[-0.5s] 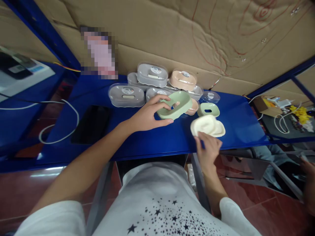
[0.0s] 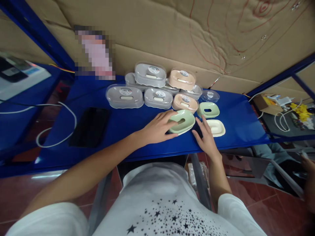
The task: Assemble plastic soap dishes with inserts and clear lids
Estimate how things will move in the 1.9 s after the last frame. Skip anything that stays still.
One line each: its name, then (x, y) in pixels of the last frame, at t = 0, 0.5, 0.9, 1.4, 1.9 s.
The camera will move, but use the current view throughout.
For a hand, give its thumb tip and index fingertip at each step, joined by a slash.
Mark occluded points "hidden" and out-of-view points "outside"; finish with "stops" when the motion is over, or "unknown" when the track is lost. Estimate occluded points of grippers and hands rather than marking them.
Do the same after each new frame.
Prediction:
green plastic soap dish: (181, 121) (183, 121) (180, 120) (178, 124) (171, 117)
cream plastic soap dish insert: (181, 131) (183, 122) (180, 121) (178, 125) (171, 117)
left hand: (176, 135)/(178, 126) (177, 134)/(181, 127) (175, 132)/(178, 124) (172, 136)/(172, 129) (165, 127)/(167, 121)
right hand: (194, 131)/(195, 118) (193, 130)/(191, 121) (188, 130)/(185, 121) (210, 108)/(205, 103) (212, 97)/(215, 93)

